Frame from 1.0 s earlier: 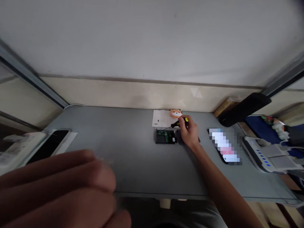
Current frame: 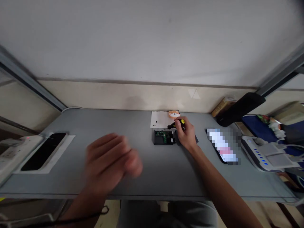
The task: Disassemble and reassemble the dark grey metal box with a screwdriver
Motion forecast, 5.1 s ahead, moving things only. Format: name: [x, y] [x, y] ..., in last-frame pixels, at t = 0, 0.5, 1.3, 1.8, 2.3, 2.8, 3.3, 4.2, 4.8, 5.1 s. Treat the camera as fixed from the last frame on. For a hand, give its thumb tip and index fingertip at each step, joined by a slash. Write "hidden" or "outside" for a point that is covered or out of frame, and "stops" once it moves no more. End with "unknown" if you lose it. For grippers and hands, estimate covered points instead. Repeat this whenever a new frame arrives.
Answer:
black and yellow screwdriver: [172, 125] [172, 126] [172, 126] [168, 124] [164, 120] [166, 119] [168, 118] stops
left hand: [137, 145]/[129, 158] [155, 129]/[156, 132] [156, 131]/[157, 133] stops
right hand: [175, 120]/[174, 122] [173, 122]/[173, 123] [174, 121]/[173, 123] [167, 115]/[170, 120] [170, 106]/[164, 111] [173, 106]/[167, 112] [177, 104]/[166, 111] [169, 107]/[173, 116] [174, 107]/[175, 115] [179, 105]/[169, 111]

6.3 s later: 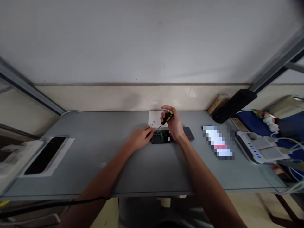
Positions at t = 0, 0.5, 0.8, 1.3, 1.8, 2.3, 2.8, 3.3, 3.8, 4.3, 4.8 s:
black and yellow screwdriver: [165, 120] [166, 121] [161, 120] [165, 122] [184, 135] [175, 132] [181, 122] [175, 120] [169, 122] [174, 120] [174, 125]
dark grey metal box cover: [188, 134] [188, 134] [188, 134] [188, 134] [180, 135] [171, 135] [164, 135] [165, 135] [163, 135] [163, 131] [162, 129]
left hand: [152, 131]/[155, 132] [152, 132]/[155, 132] [151, 132]/[154, 132] [150, 135]/[155, 131] [156, 143]/[155, 127] [156, 144]/[155, 130] [158, 145]/[159, 130] [158, 141]/[158, 133] [156, 136]/[158, 134] [154, 129]/[153, 136] [150, 129]/[155, 125]
right hand: [174, 105]/[163, 111] [165, 109]/[166, 114] [166, 108]/[161, 112] [160, 110]/[161, 111] [183, 143]/[173, 131] [173, 144]/[166, 133] [178, 109]/[171, 114] [180, 112]/[174, 119] [172, 116]/[168, 121] [180, 112]/[176, 119] [178, 118]/[177, 123]

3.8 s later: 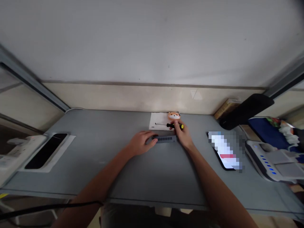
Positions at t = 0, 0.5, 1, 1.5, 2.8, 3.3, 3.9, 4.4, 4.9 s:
black and yellow screwdriver: [171, 125] [177, 123] [176, 129] [175, 129] [177, 122] [191, 127] [189, 128] [189, 128] [175, 125]
dark grey metal box with circuit board: [164, 139] [164, 136] [163, 136] [164, 136] [164, 135] [164, 136] [167, 137] [169, 137] [173, 141]
dark grey metal box cover: [164, 138] [164, 134] [163, 132] [164, 133] [164, 132] [164, 133] [169, 134] [170, 135] [173, 139]
left hand: [156, 139]/[159, 137] [154, 132]/[153, 139] [150, 132]/[156, 127] [153, 135]/[156, 135] [154, 137]/[159, 134] [154, 136]/[158, 136] [165, 137]/[170, 136] [166, 137]/[172, 136] [170, 142]/[177, 142]
right hand: [174, 119]/[171, 124] [184, 116]/[179, 123] [181, 121]/[179, 127] [180, 121]/[178, 127] [183, 116]/[179, 122] [196, 120]/[196, 124] [194, 119]/[195, 125] [193, 120]/[194, 125] [178, 117]/[176, 124]

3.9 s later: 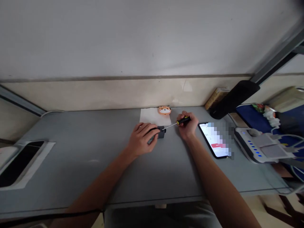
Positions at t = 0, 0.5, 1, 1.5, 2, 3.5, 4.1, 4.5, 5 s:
black and yellow screwdriver: [181, 122] [180, 121] [166, 119] [159, 120] [170, 116] [179, 115] [180, 114] [181, 115] [175, 119]
dark grey metal box with circuit board: [158, 133] [160, 133] [164, 137] [164, 135] [159, 136] [159, 135] [159, 135] [159, 135] [158, 132]
dark grey metal box cover: [160, 130] [161, 131] [165, 135] [165, 133] [159, 133] [160, 142] [160, 142] [160, 142] [158, 132]
left hand: [156, 133]/[161, 132] [157, 133]/[163, 131] [161, 138]/[168, 137] [158, 140]/[166, 138] [136, 124]/[144, 119] [152, 131]/[153, 129] [150, 144]/[158, 127] [151, 145]/[156, 127] [150, 129]/[151, 134]
right hand: [184, 112]/[186, 118] [184, 112]/[185, 118] [168, 111]/[167, 118] [161, 117]/[159, 121] [178, 107]/[173, 114] [184, 107]/[182, 113] [186, 106]/[185, 112] [186, 107]/[187, 112] [183, 105]/[178, 116]

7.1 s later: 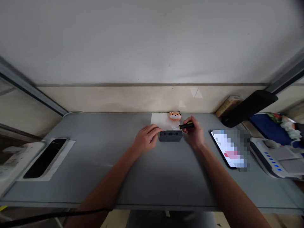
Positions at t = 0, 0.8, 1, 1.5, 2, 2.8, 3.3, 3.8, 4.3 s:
black and yellow screwdriver: [183, 126] [178, 125] [174, 126] [171, 128] [188, 124] [192, 127] [193, 127] stops
left hand: [155, 132]/[163, 132] [153, 134]/[159, 137] [146, 132]/[151, 138] [149, 134]/[155, 138] [160, 134]/[165, 136] [162, 136]/[171, 132] [163, 136]/[172, 132] [164, 137]/[173, 133] [165, 139]/[175, 134]
right hand: [190, 115]/[186, 124] [182, 116]/[178, 123] [175, 120]/[172, 125] [173, 122]/[170, 128] [194, 119]/[193, 123] [199, 120]/[199, 125] [199, 120]/[200, 125] stops

